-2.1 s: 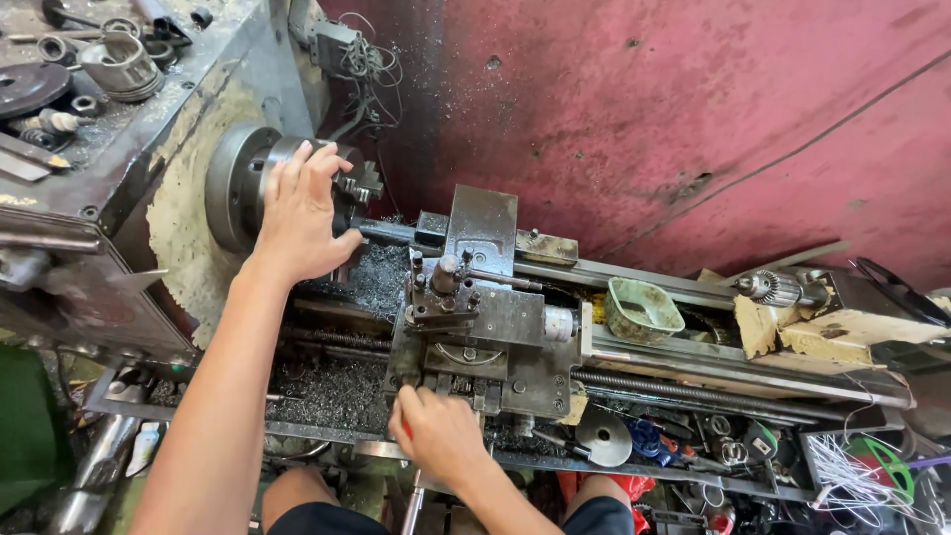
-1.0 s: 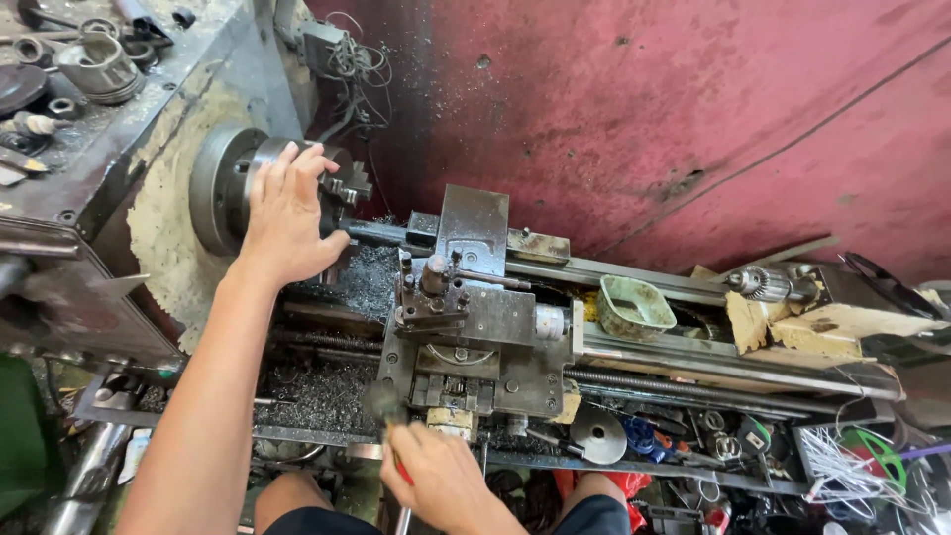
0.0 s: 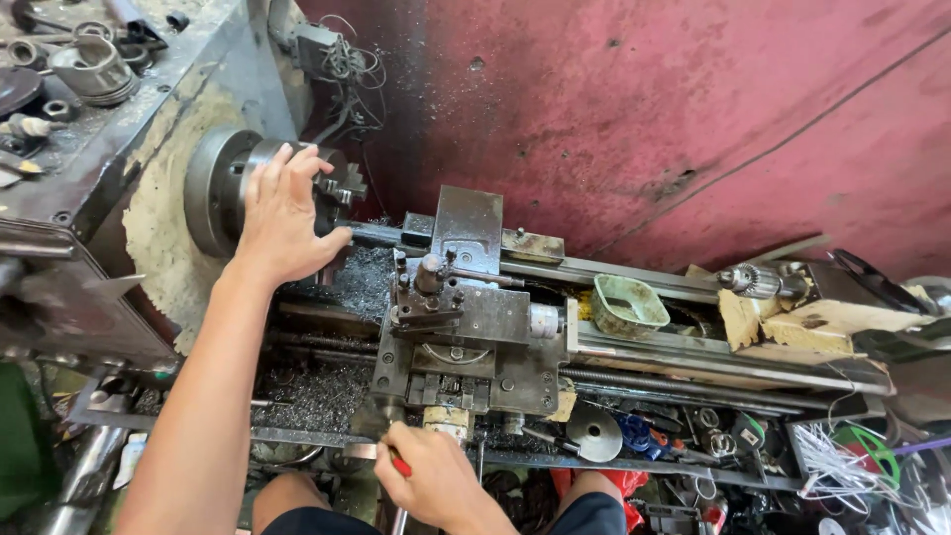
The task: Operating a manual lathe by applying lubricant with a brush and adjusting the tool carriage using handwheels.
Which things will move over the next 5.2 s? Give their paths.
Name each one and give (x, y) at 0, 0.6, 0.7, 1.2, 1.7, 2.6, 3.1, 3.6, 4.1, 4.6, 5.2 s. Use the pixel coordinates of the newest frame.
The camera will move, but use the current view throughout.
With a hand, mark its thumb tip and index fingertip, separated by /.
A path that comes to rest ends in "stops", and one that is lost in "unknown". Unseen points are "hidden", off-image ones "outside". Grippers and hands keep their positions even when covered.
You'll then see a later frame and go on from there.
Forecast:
red-handled paintbrush: (391, 444) (445, 421) (452, 430) (452, 414) (451, 415) (448, 419) (460, 415) (464, 418) (438, 419) (433, 425) (431, 431)
right hand: (381, 450)/(393, 461) (444, 436)/(457, 443) (454, 438)/(448, 428) (436, 414)/(457, 435) unknown

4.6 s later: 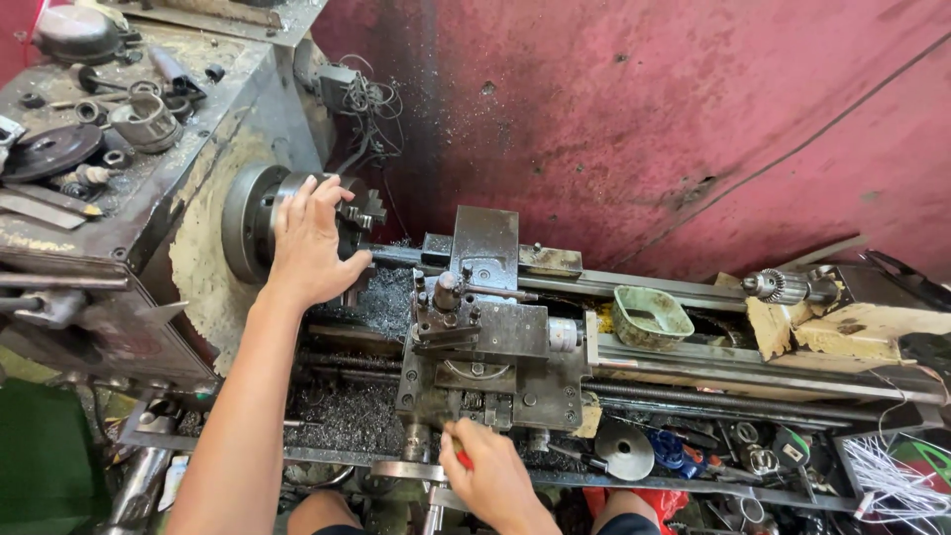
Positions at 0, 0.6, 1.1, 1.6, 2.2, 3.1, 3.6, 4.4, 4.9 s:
red-handled paintbrush: (452, 438) (450, 445) (461, 445) (468, 451) (486, 443) (504, 421) (500, 421) (509, 424) (508, 425)
right hand: (444, 441)/(449, 446) (441, 448)/(444, 451) (455, 450)/(463, 456) (464, 450)/(469, 460) (480, 445)/(481, 448) (502, 424)/(496, 435) (499, 423)/(494, 434) (505, 421)/(505, 437) (506, 425)/(515, 446)

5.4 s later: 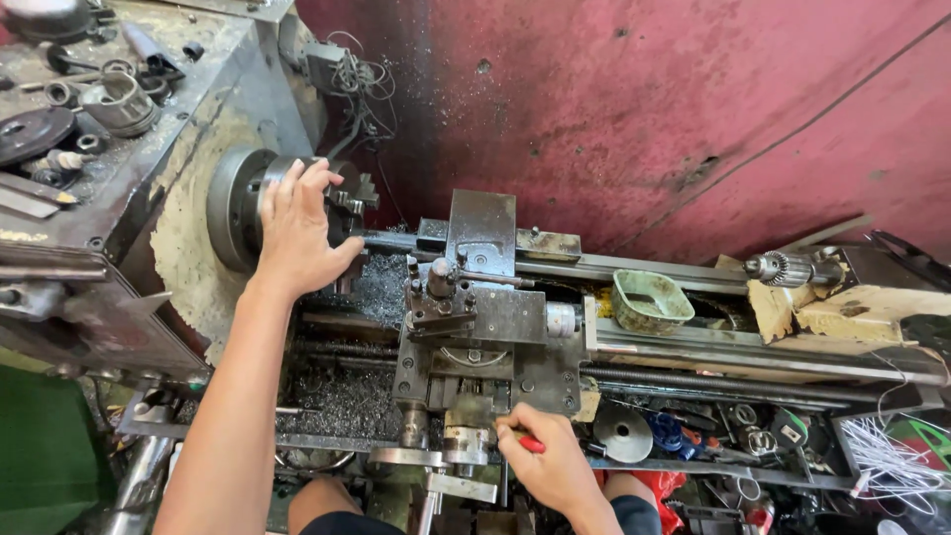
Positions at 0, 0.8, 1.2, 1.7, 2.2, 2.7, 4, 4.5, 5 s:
red-handled paintbrush: (504, 428) (490, 415) (531, 426) (504, 419) (488, 413) (538, 425) (527, 441) (549, 438) (526, 439)
right hand: (504, 430)/(517, 447) (486, 413)/(484, 423) (524, 424)/(525, 436) (497, 422)/(492, 424) (483, 421)/(475, 424) (532, 432)/(529, 437) (518, 456)/(519, 447) (544, 451)/(537, 440) (521, 455)/(523, 440)

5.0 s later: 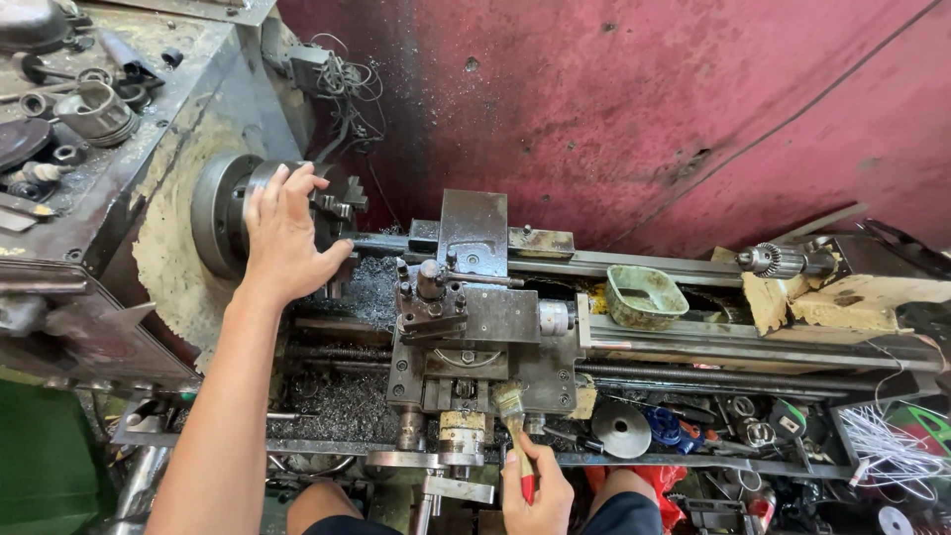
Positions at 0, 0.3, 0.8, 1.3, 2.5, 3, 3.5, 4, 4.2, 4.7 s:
red-handled paintbrush: (519, 438) (517, 451) (533, 447) (538, 438) (489, 427) (528, 419) (514, 426) (529, 440) (510, 443) (453, 436)
right hand: (514, 455)/(515, 440) (517, 468)/(513, 459) (537, 454)/(530, 460) (544, 445)/(535, 449) (488, 436)/(491, 446) (525, 427)/(527, 431) (511, 432)/(529, 458) (522, 439)/(532, 458) (503, 444)/(517, 467) (448, 436)/(460, 458)

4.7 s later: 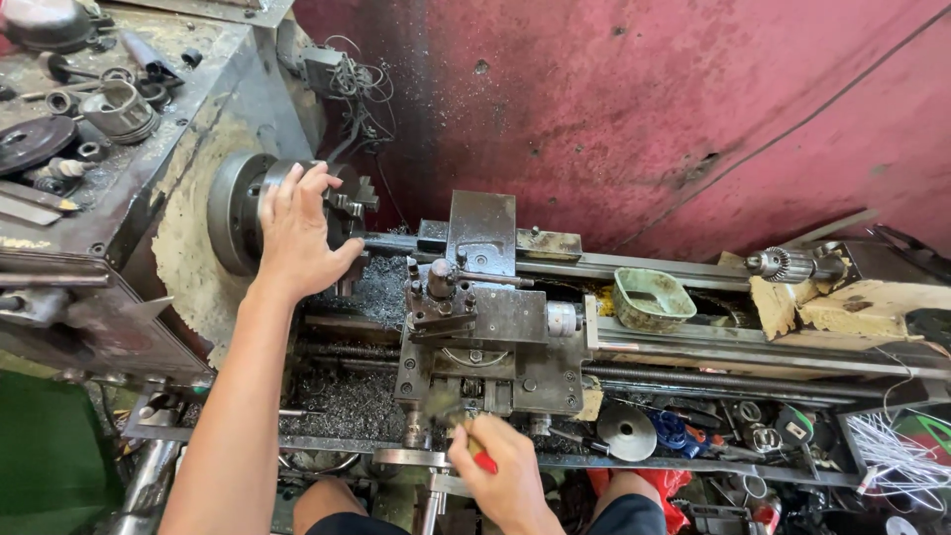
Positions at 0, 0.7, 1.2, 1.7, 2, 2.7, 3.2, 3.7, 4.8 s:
red-handled paintbrush: (464, 434) (482, 432) (460, 421) (454, 422) (451, 430) (543, 454) (452, 432) (403, 380) (419, 408)
right hand: (458, 434)/(469, 456) (474, 426)/(490, 454) (450, 422)/(457, 445) (447, 419)/(449, 441) (445, 432)/(454, 456) (537, 447)/(549, 474) (449, 437)/(443, 432) (399, 389)/(402, 358) (408, 437)/(416, 406)

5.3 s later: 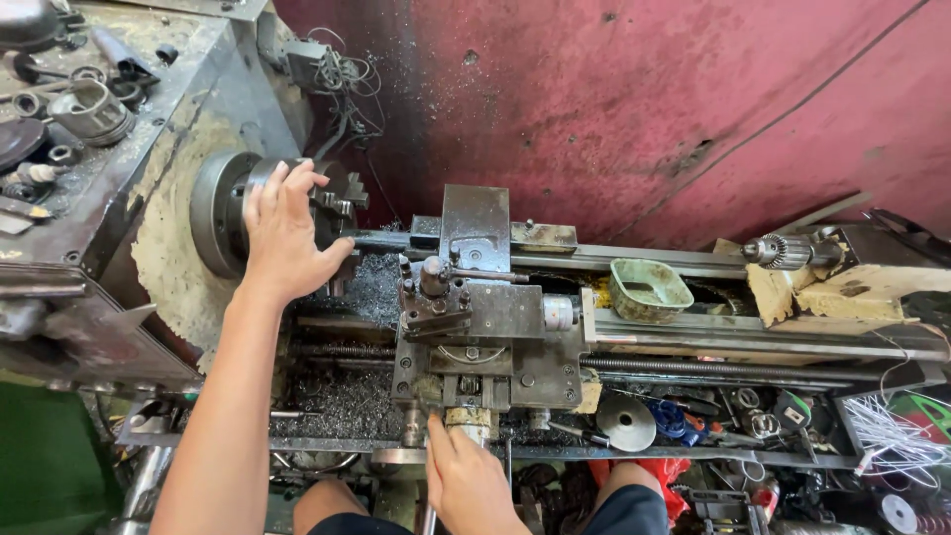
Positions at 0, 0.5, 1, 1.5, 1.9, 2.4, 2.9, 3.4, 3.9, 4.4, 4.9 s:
red-handled paintbrush: (434, 416) (431, 422) (426, 428) (424, 410) (446, 410) (468, 435) (476, 423) (494, 439) (506, 442) (518, 434) (525, 445)
right hand: (426, 449)/(430, 417) (420, 451)/(423, 426) (410, 452)/(421, 450) (409, 439)/(419, 417) (442, 445)/(439, 410) (464, 451)/(461, 421) (472, 445)/(468, 414) (496, 459)/(488, 427) (508, 466)/(501, 434) (521, 445)/(514, 427) (523, 455)/(515, 437)

